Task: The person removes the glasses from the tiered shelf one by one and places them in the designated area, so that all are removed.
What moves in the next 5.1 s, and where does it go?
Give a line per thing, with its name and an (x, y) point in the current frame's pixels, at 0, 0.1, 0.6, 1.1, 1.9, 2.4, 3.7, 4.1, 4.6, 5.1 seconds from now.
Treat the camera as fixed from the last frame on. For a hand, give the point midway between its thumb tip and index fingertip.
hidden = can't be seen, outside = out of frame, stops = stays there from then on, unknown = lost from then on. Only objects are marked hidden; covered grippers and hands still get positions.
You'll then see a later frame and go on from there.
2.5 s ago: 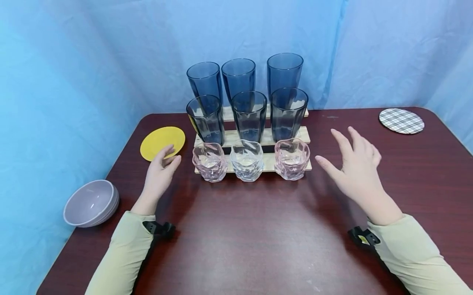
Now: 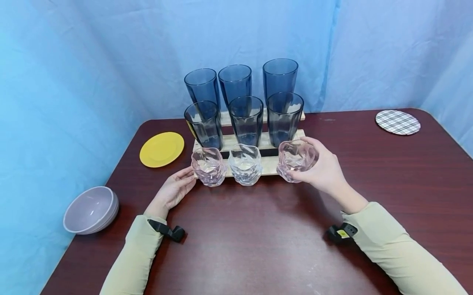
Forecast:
pink faceted short glass: (296, 161) (300, 159) (322, 154) (337, 151) (357, 144) (359, 140) (369, 133) (371, 131) (376, 129) (377, 128)
right hand: (298, 155) (301, 154) (324, 148) (340, 142) (359, 136) (361, 132) (374, 125) (379, 125) (386, 124) (388, 123)

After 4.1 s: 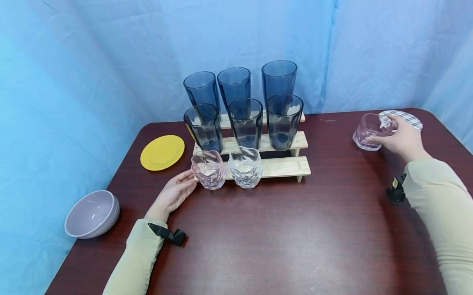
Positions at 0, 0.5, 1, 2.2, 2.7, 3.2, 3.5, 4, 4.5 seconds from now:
pink faceted short glass: (372, 132) (377, 130) (378, 128) stops
right hand: (381, 125) (388, 124) (389, 123) (398, 121) (382, 128) (344, 143) (322, 150) (290, 161) (270, 163)

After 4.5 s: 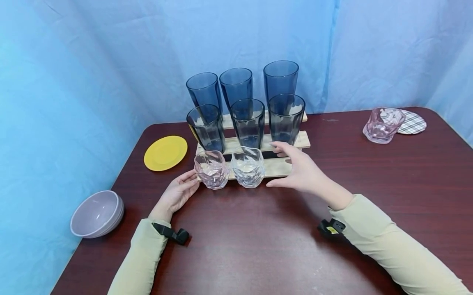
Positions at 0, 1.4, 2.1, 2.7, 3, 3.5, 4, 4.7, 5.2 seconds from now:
clear faceted short glass: (248, 167) (248, 167) (248, 167) (248, 167) (251, 167) (258, 167) (267, 170) (289, 170) (306, 170)
right hand: (272, 162) (253, 163) (252, 163) (253, 163) (255, 163) (263, 164) (272, 168) (293, 168) (308, 167)

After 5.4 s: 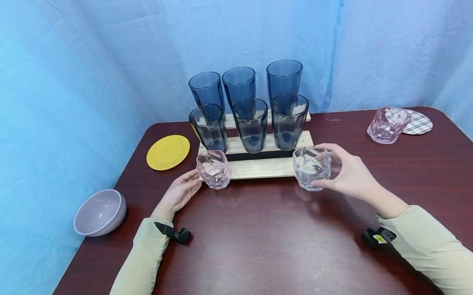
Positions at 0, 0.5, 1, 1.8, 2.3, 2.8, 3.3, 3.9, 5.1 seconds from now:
clear faceted short glass: (312, 169) (328, 159) (342, 152) (352, 144) (355, 142) (356, 140) (355, 139) (356, 136) (359, 130)
right hand: (314, 165) (331, 155) (348, 146) (359, 138) (360, 137) (361, 135) (362, 136) (364, 133) (366, 127)

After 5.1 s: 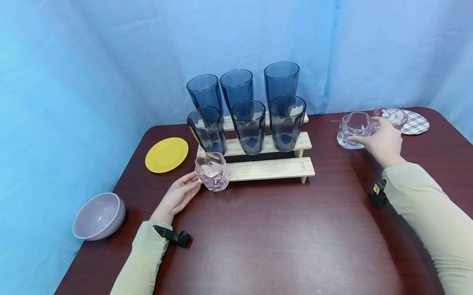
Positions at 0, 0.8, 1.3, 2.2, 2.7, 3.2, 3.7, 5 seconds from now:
right hand: (364, 127) (365, 125) (367, 125) (356, 132) (325, 140) (287, 159) (255, 168) (222, 167)

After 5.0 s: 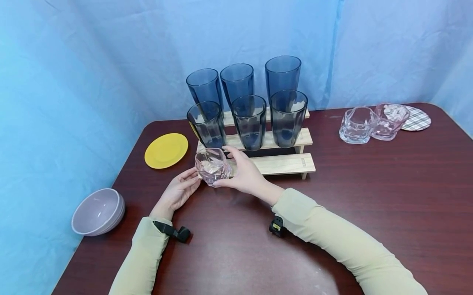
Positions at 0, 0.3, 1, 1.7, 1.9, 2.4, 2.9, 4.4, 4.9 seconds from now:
pink faceted short glass: (212, 167) (213, 167) (212, 167) (214, 169) (215, 168) (223, 169) (245, 166) (310, 164) (326, 155)
right hand: (223, 164) (219, 164) (217, 163) (220, 164) (220, 163) (226, 165) (248, 164) (312, 161) (327, 152)

